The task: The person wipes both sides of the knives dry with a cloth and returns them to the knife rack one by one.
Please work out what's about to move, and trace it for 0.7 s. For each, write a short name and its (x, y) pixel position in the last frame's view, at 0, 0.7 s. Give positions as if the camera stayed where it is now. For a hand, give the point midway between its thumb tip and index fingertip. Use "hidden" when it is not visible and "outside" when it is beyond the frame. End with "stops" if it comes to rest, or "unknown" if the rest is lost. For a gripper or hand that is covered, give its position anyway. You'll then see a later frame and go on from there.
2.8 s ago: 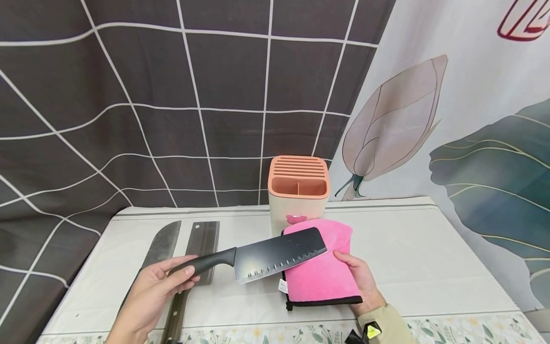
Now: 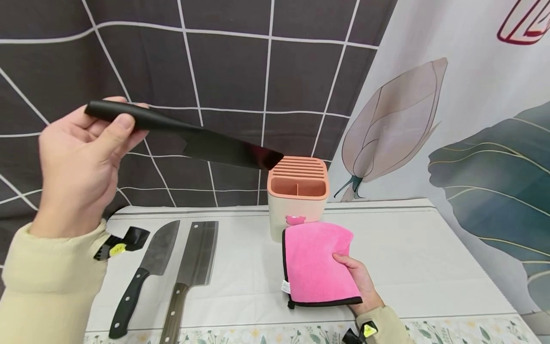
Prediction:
all-black cleaver knife: (205, 142) (234, 118)
left hand: (130, 109) (184, 76)

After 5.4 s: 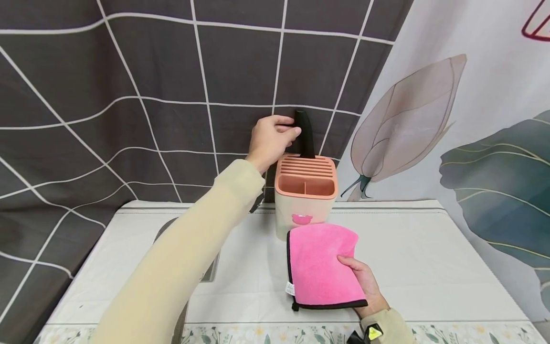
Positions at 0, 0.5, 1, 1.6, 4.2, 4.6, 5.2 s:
silver knife with black riveted handle: (163, 229) (163, 229) (163, 229) (163, 229) hidden (154, 255) (145, 250)

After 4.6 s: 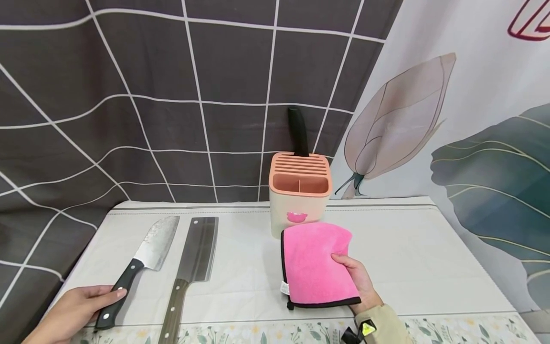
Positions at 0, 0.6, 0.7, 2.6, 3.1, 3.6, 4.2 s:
silver knife with black riveted handle: (147, 256) (137, 250) (137, 249) (218, 269) (243, 273) (256, 268) (238, 273)
pink cloth with black trim: (317, 264) (317, 264) (317, 264) (325, 257) (321, 254) (296, 261) (276, 279)
left hand: (121, 293) (119, 289) (119, 286) (180, 286) (205, 281) (218, 275) (234, 275)
right hand: (330, 256) (329, 256) (330, 256) (343, 246) (335, 255) (309, 269) (284, 298)

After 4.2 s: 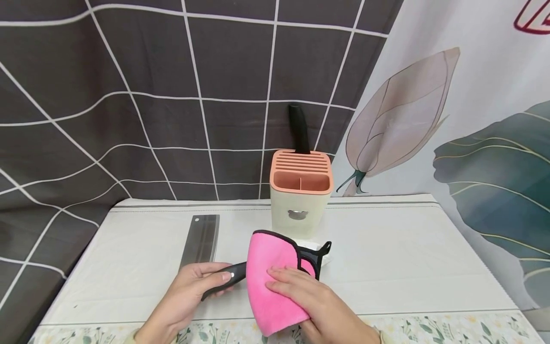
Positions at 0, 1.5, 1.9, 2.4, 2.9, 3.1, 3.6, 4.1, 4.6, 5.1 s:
silver knife with black riveted handle: (239, 271) (241, 269) (249, 263) (259, 261) (261, 260) (259, 260) (257, 262) (262, 268) stops
pink cloth with black trim: (277, 277) (278, 275) (286, 266) (293, 259) (304, 250) (308, 249) (316, 244) (319, 243) (327, 240) (332, 242)
left hand: (235, 273) (237, 270) (233, 270) (229, 268) (224, 265) (221, 265) (218, 266) (224, 269) stops
right hand: (286, 296) (288, 296) (295, 289) (301, 277) (312, 268) (319, 265) (336, 249) (343, 250) (352, 250) (356, 247)

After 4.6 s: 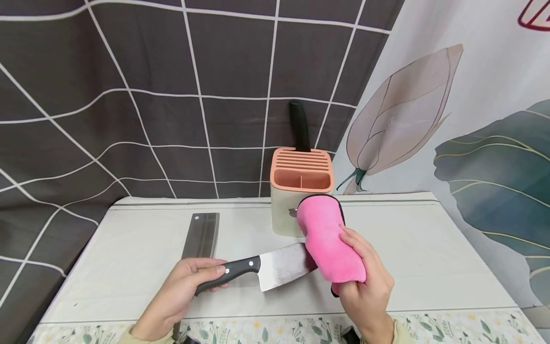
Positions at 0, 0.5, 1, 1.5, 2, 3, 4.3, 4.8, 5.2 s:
silver knife with black riveted handle: (267, 268) (265, 265) (273, 272) (234, 281) (228, 282) (233, 269) (247, 259) (258, 258) (258, 257)
pink cloth with black trim: (328, 239) (333, 240) (303, 260) (272, 280) (268, 281) (271, 275) (285, 264) (292, 257) (302, 250)
left hand: (230, 269) (227, 267) (240, 272) (242, 272) (237, 270) (234, 267) (228, 264) (222, 263) (219, 261)
right hand: (353, 248) (358, 246) (318, 273) (286, 292) (281, 298) (287, 292) (302, 277) (313, 270) (321, 263)

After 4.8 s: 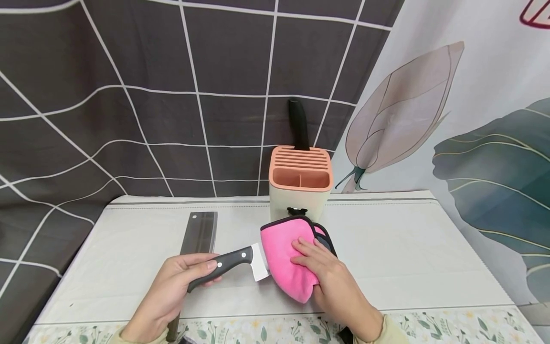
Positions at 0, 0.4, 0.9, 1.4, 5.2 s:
pink cloth with black trim: (291, 256) (301, 250) (310, 245) (325, 240) hidden
left hand: (221, 262) (217, 261) (214, 258) (209, 257) (225, 268)
right hand: (312, 269) (320, 262) (330, 257) (348, 247) unknown

